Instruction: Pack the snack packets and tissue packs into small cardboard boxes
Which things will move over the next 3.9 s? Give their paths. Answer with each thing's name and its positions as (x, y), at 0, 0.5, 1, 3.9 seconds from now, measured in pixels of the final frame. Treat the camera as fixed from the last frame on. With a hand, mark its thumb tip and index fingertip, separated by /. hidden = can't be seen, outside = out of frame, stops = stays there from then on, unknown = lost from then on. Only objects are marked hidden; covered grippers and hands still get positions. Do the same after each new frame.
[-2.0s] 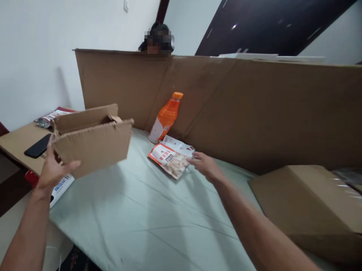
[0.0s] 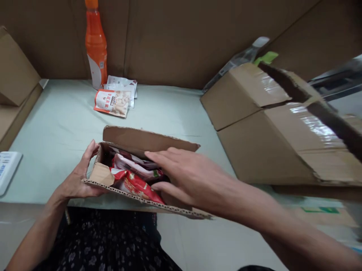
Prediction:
small cardboard box: (144, 173) (142, 173) (97, 163) outside
small cardboard box: (286, 147) (286, 147) (286, 147) (267, 146)
pink and white snack packets: (135, 166) (123, 156) hidden (121, 88)
left hand: (106, 192)/(92, 141) (102, 193)/(85, 142) (72, 182)/(54, 143) (64, 140)/(27, 117)
right hand: (155, 176)/(145, 161) (153, 153)/(146, 163) unknown

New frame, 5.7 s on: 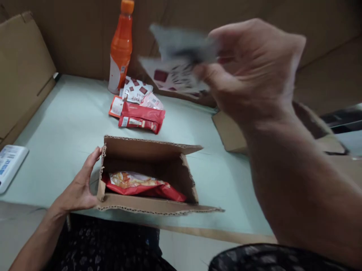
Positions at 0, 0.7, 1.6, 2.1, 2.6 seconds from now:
small cardboard box: hidden hidden (57, 76) (83, 64) (83, 64)
white snack packets: (178, 64) (140, 108) stops
red and cream snack packet: (144, 186) (263, 75) (146, 88) stops
left hand: (111, 204)/(96, 149) (111, 200)/(95, 147) (68, 96)/(31, 78) (100, 128)/(93, 115) (140, 207)/(154, 191)
right hand: (207, 66)/(202, 52) (230, 122)/(212, 127) (165, 155)/(162, 151) (164, 149)/(160, 142) unknown

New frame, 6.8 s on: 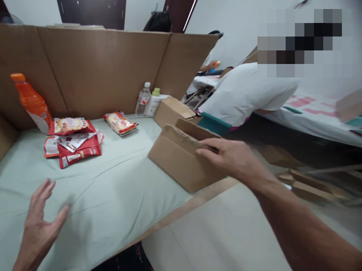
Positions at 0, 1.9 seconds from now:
small cardboard box: (187, 157) (98, 212)
left hand: (68, 202)/(55, 180) (67, 259)/(43, 198)
right hand: (195, 150)/(195, 151) (111, 127)/(108, 121)

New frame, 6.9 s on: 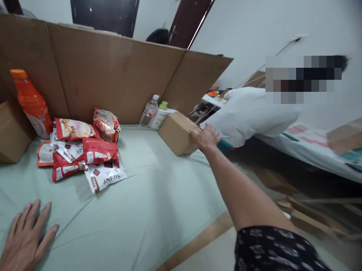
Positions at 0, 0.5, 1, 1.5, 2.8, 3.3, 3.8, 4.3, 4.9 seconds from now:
small cardboard box: (180, 133) (177, 140) (180, 228) outside outside outside outside outside outside
purple tissue pack: hidden hidden (200, 225) (200, 225) hidden (136, 186) stops
purple tissue pack: hidden hidden outside outside outside outside outside (72, 178) (56, 194)
left hand: (52, 227)/(52, 204) (52, 224)/(50, 206) (80, 254)/(71, 210) outside/(75, 212) outside/(19, 253) outside unknown
right hand: (191, 131)/(200, 126) (187, 134)/(191, 134) (236, 257)/(225, 260) outside unknown

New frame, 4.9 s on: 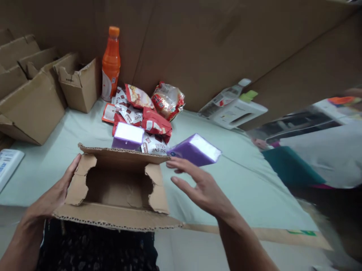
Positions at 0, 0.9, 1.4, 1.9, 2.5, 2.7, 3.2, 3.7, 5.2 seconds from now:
small cardboard box: (119, 188) (144, 174) (157, 181) (152, 182) (154, 182) (151, 189) (153, 189) (147, 189) (148, 183)
purple tissue pack: (195, 151) (195, 151) (192, 148) (325, 148) (127, 170) (128, 172) (134, 171) stops
purple tissue pack: (128, 138) (128, 138) (128, 138) (128, 138) (128, 138) (128, 138) (125, 130) (294, 151) (165, 176)
left hand: (82, 194)/(79, 156) (115, 191)/(110, 150) (136, 208)/(143, 192) (124, 203)/(123, 181) (112, 190)/(119, 177) (109, 197)/(121, 186) (110, 197)/(123, 184) (103, 196)/(122, 185) (102, 190)/(120, 182)
right hand: (170, 173)/(162, 160) (189, 191)/(176, 172) (191, 153)/(201, 139) (217, 200)/(242, 155) (136, 187)/(124, 157) (141, 194)/(124, 162) (131, 141)/(119, 124) (237, 171)/(255, 113) (171, 185)/(167, 171)

